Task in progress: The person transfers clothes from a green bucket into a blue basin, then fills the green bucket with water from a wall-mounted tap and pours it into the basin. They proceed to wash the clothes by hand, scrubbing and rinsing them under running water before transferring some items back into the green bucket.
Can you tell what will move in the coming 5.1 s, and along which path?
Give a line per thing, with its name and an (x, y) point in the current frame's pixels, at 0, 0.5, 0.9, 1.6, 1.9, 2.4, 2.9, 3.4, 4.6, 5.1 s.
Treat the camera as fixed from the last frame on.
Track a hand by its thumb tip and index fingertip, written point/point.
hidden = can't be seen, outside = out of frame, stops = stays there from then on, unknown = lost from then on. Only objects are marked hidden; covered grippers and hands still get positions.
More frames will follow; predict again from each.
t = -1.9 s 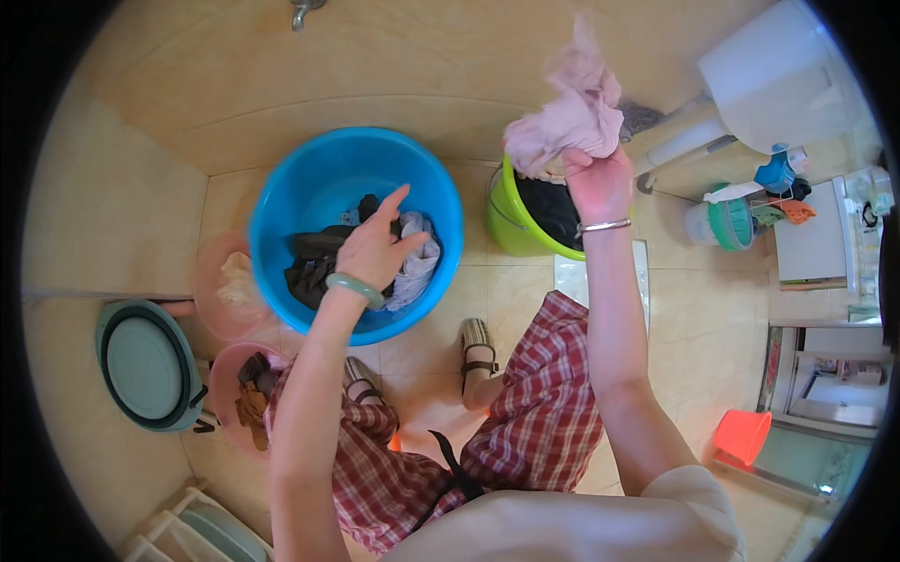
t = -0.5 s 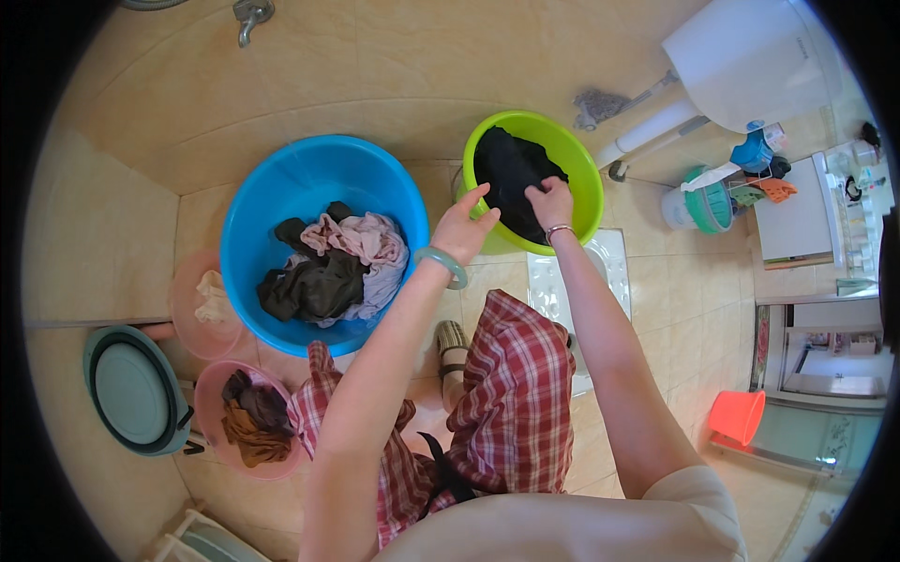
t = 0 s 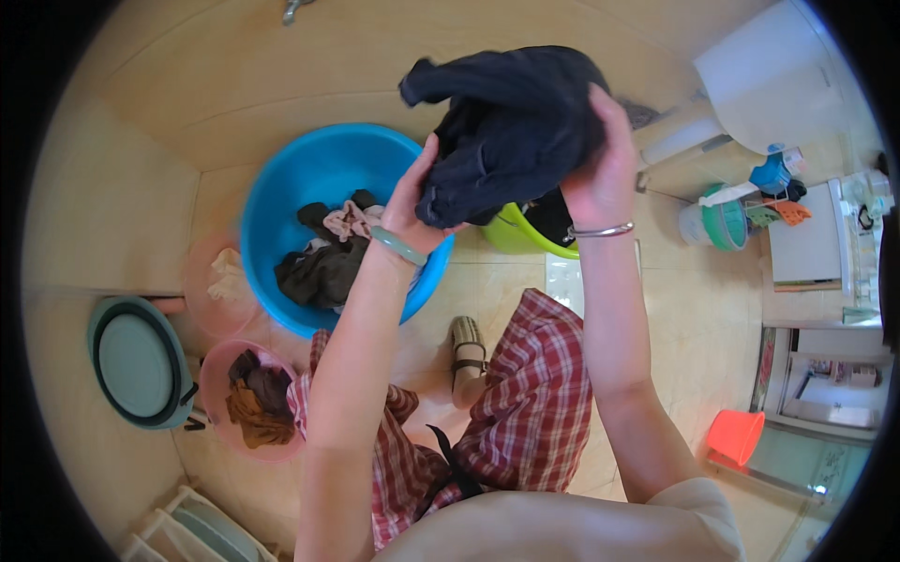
green bucket: (532, 222) (532, 222) (532, 222) (586, 181) (581, 206) (558, 232) stops
dark navy garment: (506, 126) (342, 222) (323, 256) stops
small black garment: hidden (580, 187) (580, 187) (580, 187) (580, 187) (574, 206) (516, 137) (345, 155) (316, 210) (316, 210)
large black garment: hidden hidden hidden hidden hidden hidden (570, 238) (570, 238) (583, 234) (624, 158)
left hand: (427, 146)/(470, 146) (286, 164)/(281, 164) (301, 156)/(302, 156) (521, 177)/(524, 174) (525, 178)/(528, 174) (504, 180)/(507, 176) (461, 156)/(444, 155) (289, 166)/(285, 154) (402, 166)/(402, 156) (508, 218)/(496, 180)
right hand: (600, 93)/(581, 76) (389, 170)/(394, 191) (401, 185)/(398, 200) (557, 239)/(554, 228) (557, 279)/(554, 266) (596, 180)/(603, 193) (600, 84)/(604, 95) (424, 167)/(423, 153) (621, 193)/(614, 201) (753, 178)/(735, 122)

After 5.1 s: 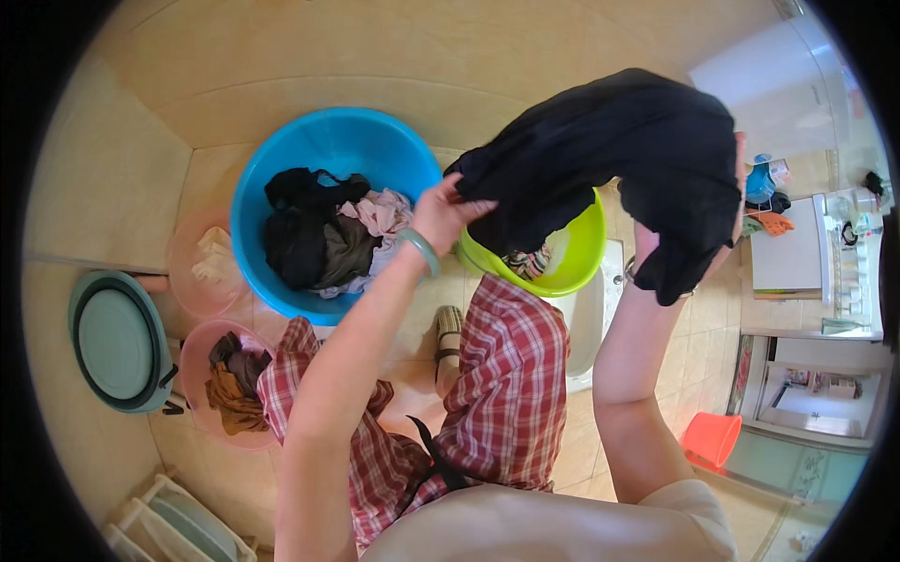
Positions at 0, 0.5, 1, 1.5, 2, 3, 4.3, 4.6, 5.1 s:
large black garment: (612, 155) (356, 174) (292, 248) stops
charcoal garment: hidden hidden hidden (515, 198) (557, 144) (359, 168) stops
pink striped garment: (529, 260) (529, 260) (529, 260) (529, 260) (529, 260) (529, 260) (460, 131) (402, 210) (374, 228)
left hand: (494, 207)/(485, 170) (300, 163)/(294, 150) (303, 160)/(302, 150) (385, 166)/(388, 161) (452, 199)/(436, 168) (327, 145)/(338, 135) (410, 152)/(415, 144) (349, 165)/(354, 178) (337, 173)/(333, 162)
right hand: (735, 180)/(722, 128) (425, 155)/(427, 158) (468, 164)/(469, 169) (512, 209)/(517, 217) (637, 101)/(612, 91) (469, 142)/(466, 150) (591, 53)/(584, 52) (472, 136)/(477, 140) (401, 201)/(405, 210)

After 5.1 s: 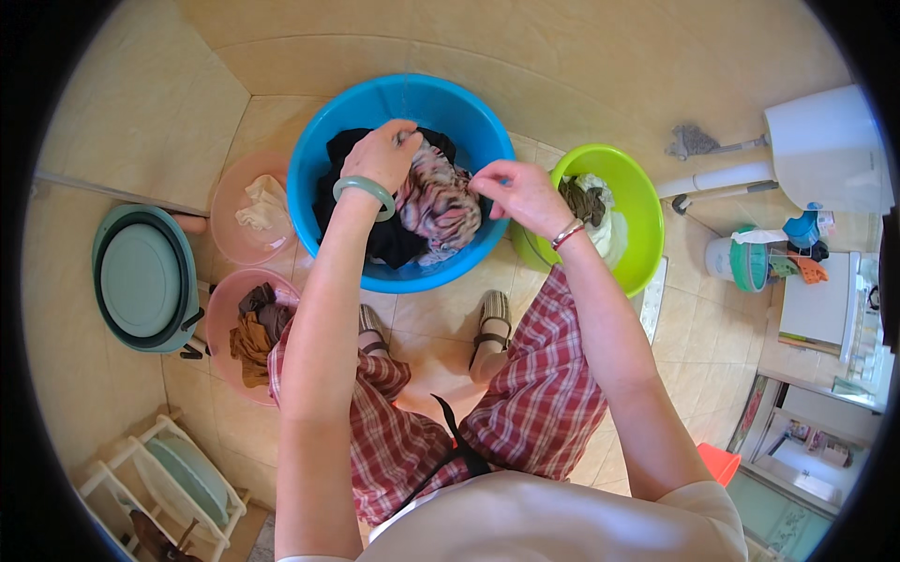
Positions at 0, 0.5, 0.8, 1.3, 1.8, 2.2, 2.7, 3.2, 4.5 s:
brown garment with white trim: (582, 201) (582, 201) (589, 192) (600, 179) (543, 137) (421, 123) (421, 123) (421, 123) hidden
white garment: (609, 233) (609, 233) (609, 233) (609, 233) (609, 233) (609, 233) (583, 232) (602, 231) (361, 99)
left hand: (412, 138)/(408, 127) (468, 164)/(466, 155) (484, 174)/(480, 165) (495, 178)/(490, 169) (497, 185)/(493, 153) (379, 124)/(369, 110) (468, 135)/(470, 130) (485, 146)/(489, 140) (292, 127)/(291, 113)
right hand: (479, 177)/(479, 187) (589, 227)/(592, 221) (579, 226)/(587, 217) (627, 179)/(625, 182) (598, 94)/(598, 86) (504, 95)/(492, 90) (591, 229)/(604, 222) (636, 223)/(636, 221) (382, 71)/(395, 58)

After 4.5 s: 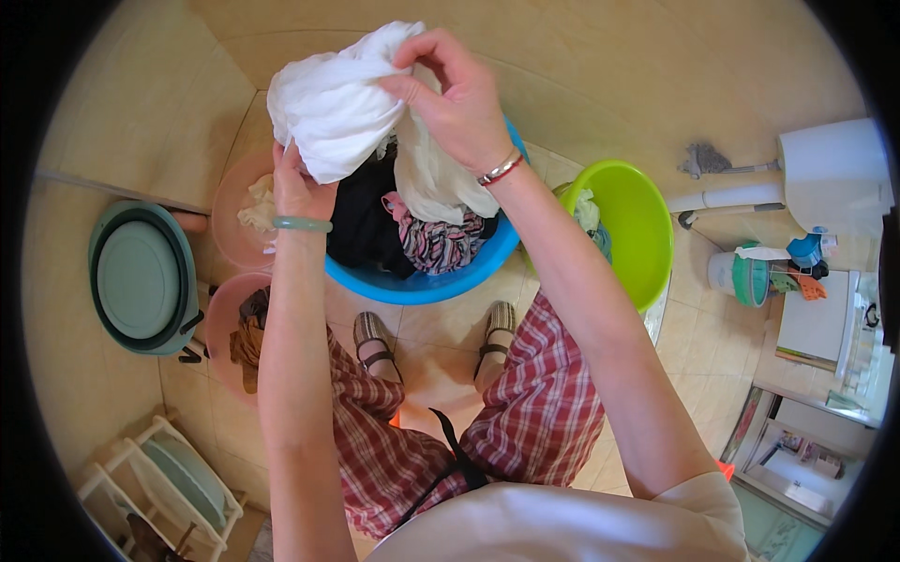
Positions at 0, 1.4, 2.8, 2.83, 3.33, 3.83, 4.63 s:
white garment: (366, 110) (388, 146) stops
sheer pale grey garment: hidden (577, 242) (457, 141) (452, 144) (465, 141) (474, 138) (474, 138)
white and yellow garment: hidden hidden (590, 209) (590, 209) hidden hidden (564, 239)
left hand: (294, 133)/(294, 117) (481, 171)/(483, 163) (409, 143)/(388, 116) (410, 152)/(389, 120) (388, 214)/(385, 173) (392, 206)/(387, 173) (545, 241)/(541, 228)
right hand: (389, 83)/(403, 69) (598, 227)/(592, 238) (506, 125)/(533, 105) (492, 137)/(516, 111) (460, 152)/(467, 160) (495, 129)/(493, 133) (569, 225)/(594, 209)

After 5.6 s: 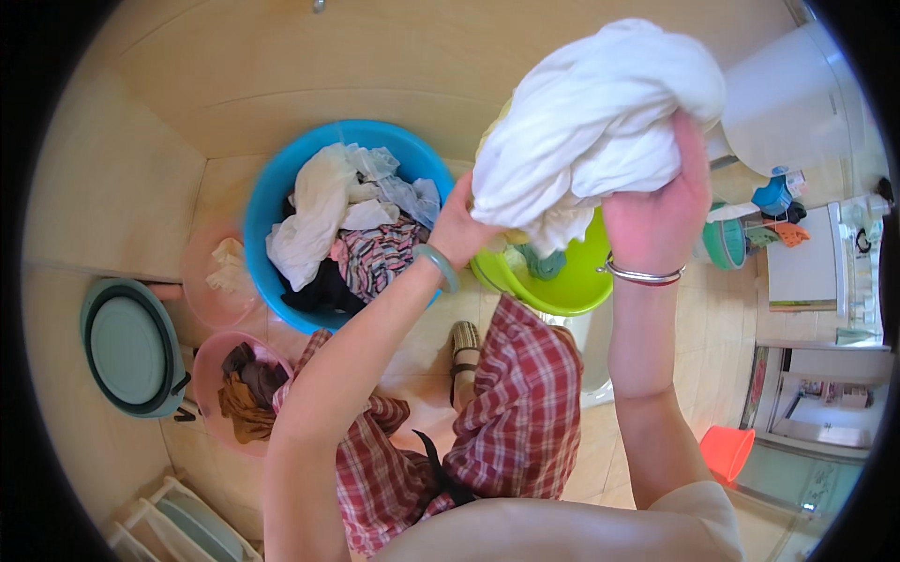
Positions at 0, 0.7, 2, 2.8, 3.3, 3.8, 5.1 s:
white and yellow garment: (591, 126) (307, 209) (314, 240) stops
blue shirt: (544, 260) (544, 260) (524, 234) (557, 129) (382, 190) (410, 212) (410, 212)
off-white garment: hidden hidden (505, 271) hidden hidden hidden (591, 224)
left hand: (521, 226)/(493, 171) (287, 211)/(266, 188) (448, 216)/(452, 212) (438, 172)/(483, 179) (365, 178)/(367, 148) (392, 214)/(403, 190) (515, 244)/(498, 182)
right hand: (683, 124)/(661, 84) (388, 194)/(376, 192) (533, 265)/(552, 243) (694, 143)/(670, 109) (452, 158)/(429, 155) (464, 187)/(458, 183) (657, 189)/(637, 174)

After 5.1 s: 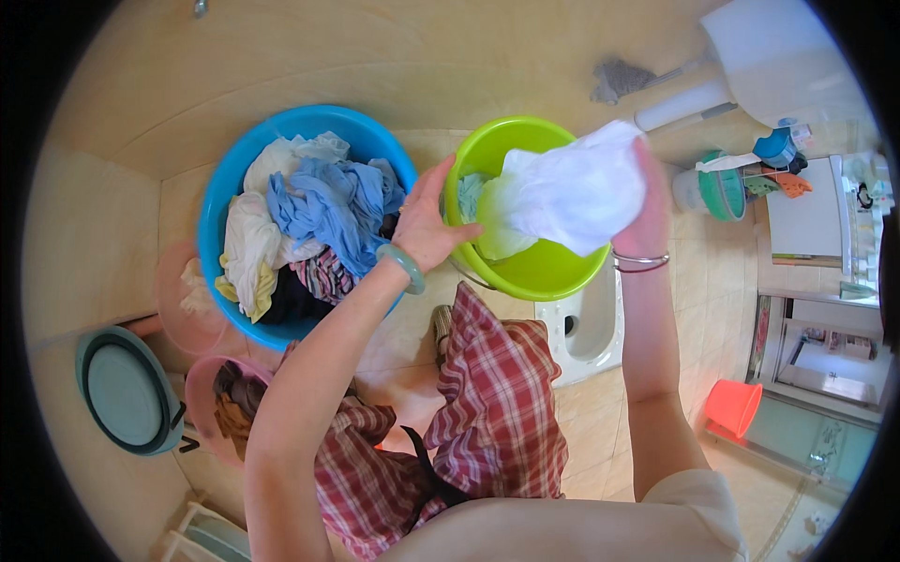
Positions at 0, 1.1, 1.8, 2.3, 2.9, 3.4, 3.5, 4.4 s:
blue shirt: (337, 208) (337, 208) (337, 208) (363, 212) (292, 244) stops
off-white garment: (565, 194) (322, 143) (292, 172) stops
light blue and cream garment: (471, 195) hidden (494, 202) (494, 209) (654, 161) (446, 145) (392, 127) (278, 185)
left hand: (476, 228)/(448, 159) (259, 185)/(244, 161) (340, 246)/(357, 209) (354, 289)/(367, 276) (486, 229)/(464, 152) (428, 136)/(400, 105) (382, 118)/(363, 95) (247, 228)/(244, 234)
right hand: (643, 152)/(616, 134) (355, 140)/(363, 122) (495, 207)/(509, 194) (512, 201)/(516, 196) (753, 148)/(731, 101) (625, 128)/(605, 95) (557, 156)/(547, 124) (356, 251)/(353, 201)

